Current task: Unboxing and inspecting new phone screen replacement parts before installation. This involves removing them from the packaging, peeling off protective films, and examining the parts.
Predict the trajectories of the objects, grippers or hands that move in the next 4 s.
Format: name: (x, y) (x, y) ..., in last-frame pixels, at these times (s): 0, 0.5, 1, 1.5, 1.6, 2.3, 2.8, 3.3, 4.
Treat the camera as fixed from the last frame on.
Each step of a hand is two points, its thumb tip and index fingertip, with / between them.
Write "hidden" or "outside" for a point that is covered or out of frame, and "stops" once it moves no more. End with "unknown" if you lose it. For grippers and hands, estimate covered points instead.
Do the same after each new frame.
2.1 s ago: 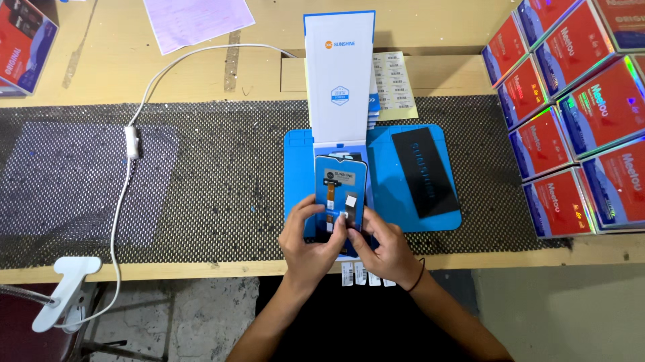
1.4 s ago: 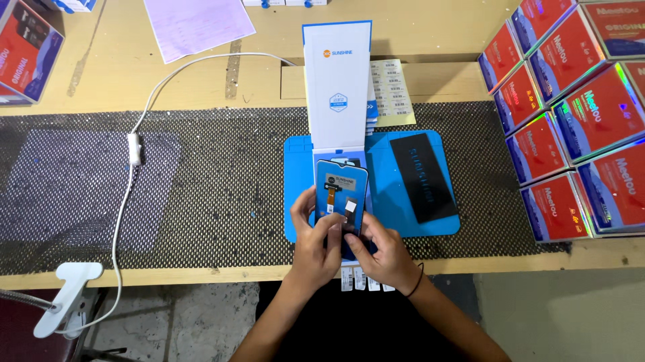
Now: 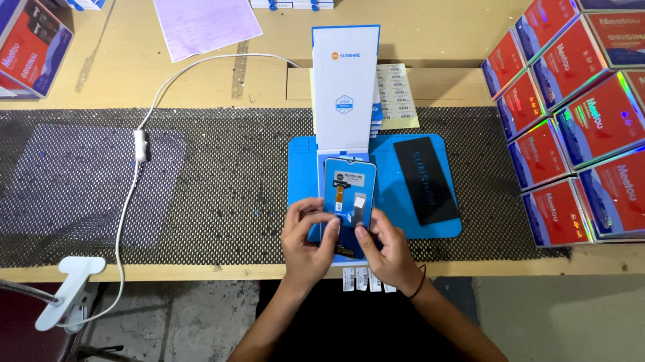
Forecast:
phone screen with blue protective film: (348, 206) (345, 207) (347, 207) (348, 207) (348, 207) (368, 219) (371, 220) (371, 219) (366, 217)
left hand: (338, 219)/(332, 216) (341, 217)/(336, 221) (336, 217)/(334, 220) (332, 215)/(329, 218) (329, 214)/(327, 217) (349, 227)/(344, 229) (346, 227)/(344, 231) (340, 228)/(336, 229) (351, 231)/(355, 226)
right hand: (356, 227)/(350, 208) (354, 232)/(350, 212) (356, 230)/(349, 210) (356, 228)/(349, 213) (359, 228)/(353, 214) (357, 218)/(356, 216) (361, 215)/(365, 225) (363, 213)/(367, 223) (364, 215)/(368, 215)

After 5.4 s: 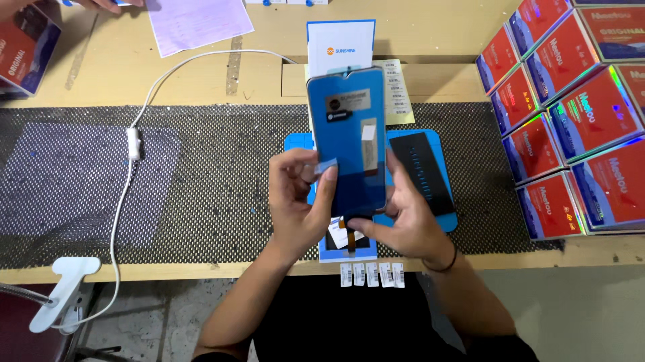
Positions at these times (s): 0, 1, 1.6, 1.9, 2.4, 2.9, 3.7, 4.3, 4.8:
phone screen with blue protective film: (350, 144) (387, 99) (372, 105) (372, 107) (368, 110) (357, 113) (413, 76) (421, 73) (386, 89)
left hand: (328, 172)/(311, 158) (340, 167)/(326, 120) (356, 184)/(367, 194) (344, 177)/(362, 189) (357, 183)/(361, 186) (366, 182)/(360, 171) (382, 204)/(372, 164) (394, 239)/(395, 230) (381, 221)/(381, 212)
right hand: (351, 228)/(372, 158) (377, 164)/(380, 113) (378, 162)/(378, 113) (374, 165)/(377, 116) (370, 166)/(372, 121) (366, 156)/(362, 118) (411, 130)/(414, 91) (414, 126)/(418, 86) (383, 140)/(385, 104)

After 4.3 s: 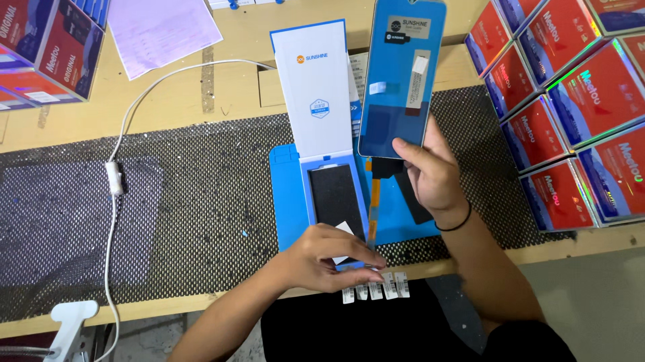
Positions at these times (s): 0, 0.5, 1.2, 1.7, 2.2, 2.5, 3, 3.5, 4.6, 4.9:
phone screen with blue protective film: (400, 78) (361, 105) (366, 104) (352, 115) (329, 155) (349, 167) (337, 174) (329, 174) (357, 191) (362, 198)
left hand: (386, 275)/(386, 265) (371, 257)/(368, 250) (365, 258)/(361, 248) (296, 193)/(275, 154) (333, 186)/(333, 173) (348, 197)/(347, 178) (335, 187)/(331, 174) (338, 190)/(330, 169) (357, 214)/(351, 195) (363, 219)/(358, 204)
right hand: (399, 138)/(399, 92) (367, 156)/(365, 115) (367, 152)/(361, 126) (355, 176)/(348, 142) (346, 181)/(360, 193) (378, 144)/(374, 121) (360, 160)/(363, 116) (356, 156)/(361, 117) (390, 144)/(379, 145) (390, 156)/(374, 159)

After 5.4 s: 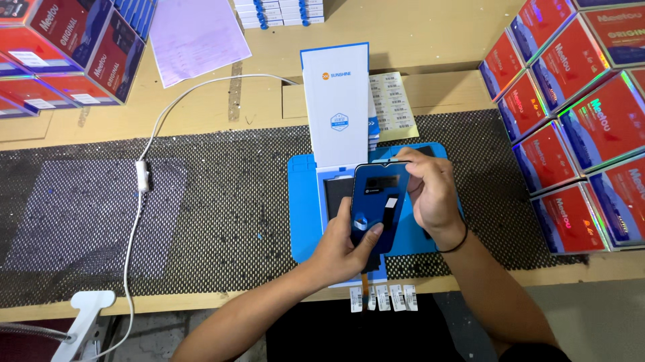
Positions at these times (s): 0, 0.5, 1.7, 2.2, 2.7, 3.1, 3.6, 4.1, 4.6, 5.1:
phone screen with blue protective film: (378, 206) (378, 204) (383, 207) (370, 200) (360, 194) (350, 186) (361, 179) (349, 173) (357, 173) (358, 172)
left hand: (379, 227)/(376, 212) (377, 225)/(373, 211) (380, 228)/(376, 218) (373, 217)/(369, 203) (370, 211)/(362, 194) (363, 201)/(353, 182) (367, 206)/(337, 157) (355, 205)/(341, 177) (361, 211)/(353, 197) (363, 207)/(355, 194)
right hand: (407, 166)/(394, 179) (395, 181)/(386, 168) (405, 172)/(403, 175) (388, 168)/(401, 139) (375, 170)/(381, 159) (358, 179)/(361, 161) (381, 165)/(399, 135) (382, 207)/(381, 185) (414, 286)/(405, 271) (409, 299)/(423, 295)

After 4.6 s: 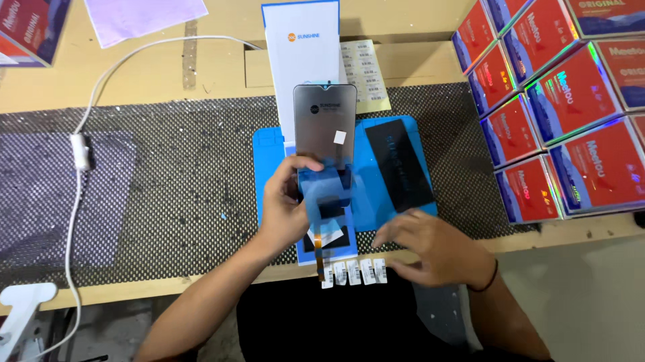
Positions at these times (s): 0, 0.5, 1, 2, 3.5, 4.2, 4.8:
phone screen with blue protective film: (324, 144) (326, 143) (336, 148) (328, 149) (336, 155) (326, 160) (301, 144)
small white barcode sticker: (380, 270) (383, 267) (381, 160) hidden hidden hidden hidden
left hand: (329, 185)/(321, 170) (332, 181)/(323, 166) (333, 187)/(332, 177) (319, 188)/(330, 182) (335, 181)/(305, 136) (297, 161)/(314, 154) (274, 159)/(283, 145)
right hand: (384, 260)/(375, 245) (379, 273)/(392, 267) (368, 172)/(384, 168) (321, 143)/(348, 120) (351, 152)/(342, 111) (333, 168)/(345, 99) (353, 182)/(326, 132)

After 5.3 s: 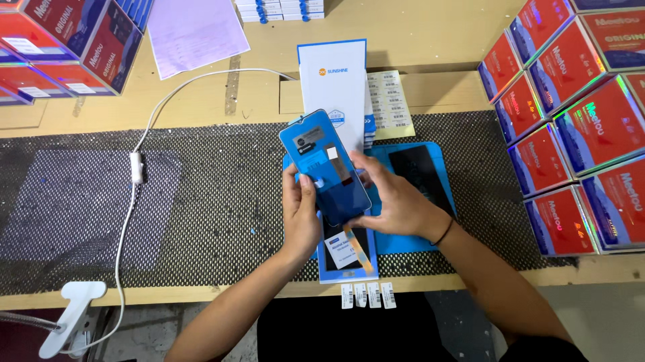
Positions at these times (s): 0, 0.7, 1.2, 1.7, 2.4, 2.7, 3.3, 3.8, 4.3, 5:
phone screen with blue protective film: (326, 169) (337, 162) (352, 169) (352, 168) stops
left hand: (299, 178)/(308, 163) (342, 187)/(329, 155) (342, 195)/(324, 151) (339, 187)/(339, 183) (331, 187)/(333, 187) (331, 188)/(333, 187) (332, 187)/(334, 186) (332, 189)/(335, 189) (328, 184)/(331, 187) (332, 185)/(332, 185)
right hand: (352, 224)/(355, 146) (341, 218)/(337, 172) (346, 184)/(349, 173) (348, 191)/(348, 168) (350, 192)/(362, 149) (344, 195)/(346, 166) (348, 183)/(349, 178) (351, 177)/(355, 162) (350, 189)/(342, 172) (348, 189)/(338, 165)

